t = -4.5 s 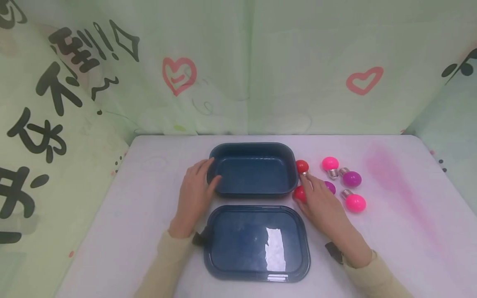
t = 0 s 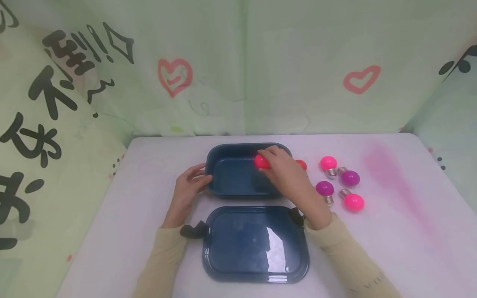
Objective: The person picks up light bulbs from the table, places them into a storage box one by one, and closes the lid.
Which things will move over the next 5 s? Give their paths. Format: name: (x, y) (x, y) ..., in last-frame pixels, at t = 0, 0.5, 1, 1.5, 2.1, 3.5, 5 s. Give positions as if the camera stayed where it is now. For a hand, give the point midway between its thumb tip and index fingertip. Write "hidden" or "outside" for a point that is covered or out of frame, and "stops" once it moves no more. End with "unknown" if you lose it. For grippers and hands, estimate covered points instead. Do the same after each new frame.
reddish-pink light bulb: (262, 162) (249, 162) (236, 166) (229, 171) (228, 175) (223, 187) (223, 187)
right hand: (266, 163) (254, 163) (241, 166) (235, 169) (235, 173) (252, 167) (293, 163)

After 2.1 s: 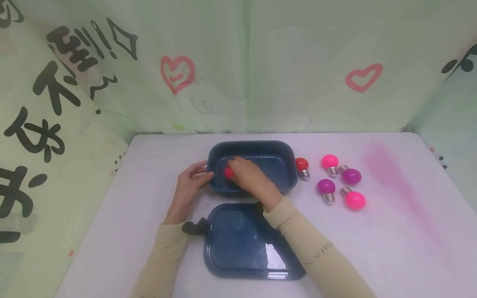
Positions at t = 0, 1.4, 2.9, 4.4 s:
reddish-pink light bulb: (230, 173) (225, 185) stops
right hand: (237, 171) (254, 165) (295, 161) (304, 163)

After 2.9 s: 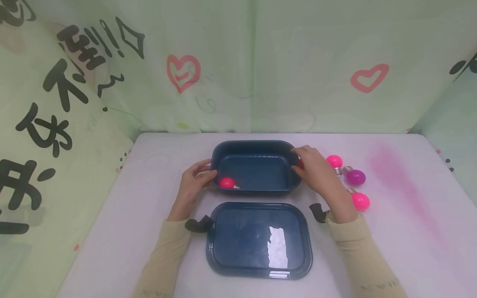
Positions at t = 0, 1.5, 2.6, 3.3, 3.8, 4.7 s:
red light bulb: (302, 165) (305, 163) (307, 159) (299, 155) (285, 158) (262, 166)
right hand: (298, 161) (308, 163) (310, 159) (303, 155) (289, 159) (268, 166)

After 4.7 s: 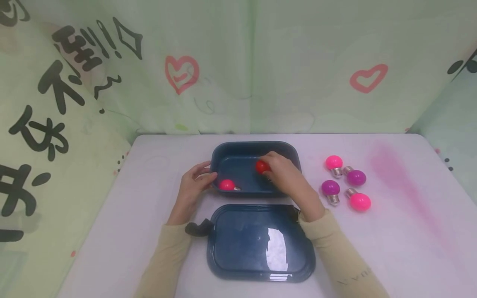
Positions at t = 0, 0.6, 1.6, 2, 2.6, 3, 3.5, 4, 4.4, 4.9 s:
red light bulb: (262, 167) (254, 172) (247, 177) stops
right hand: (268, 167) (260, 172) (255, 173) (263, 169) (279, 170) (290, 169) (307, 167) (317, 172) (323, 180) (327, 186)

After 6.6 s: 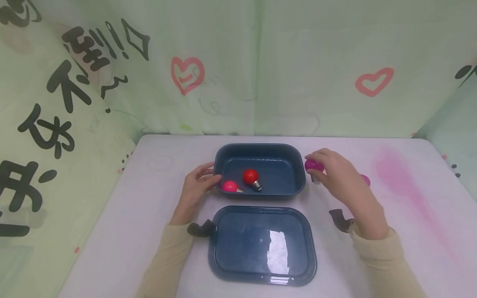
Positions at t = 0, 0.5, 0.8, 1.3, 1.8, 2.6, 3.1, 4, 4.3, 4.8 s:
purple light bulb: (314, 168) (300, 167) (293, 168) (281, 170) (272, 172) (262, 174) stops
right hand: (313, 168) (299, 167) (292, 168) (281, 169) (273, 170) (264, 174) (264, 173) (285, 167) (293, 166) (306, 165)

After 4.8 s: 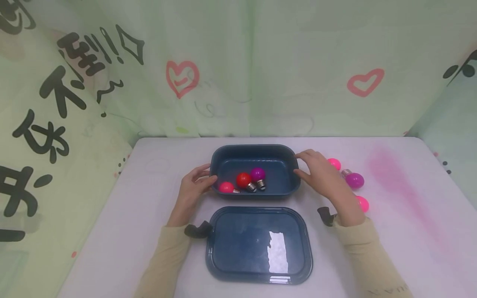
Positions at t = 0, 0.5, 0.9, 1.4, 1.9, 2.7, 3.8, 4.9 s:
pink light bulb: (335, 164) (335, 164) (335, 164) (335, 164) (329, 165) (326, 168) (315, 162) (291, 163)
right hand: (300, 165) (312, 163) (318, 161) (325, 160) (331, 162) (329, 169) (315, 161) (291, 162)

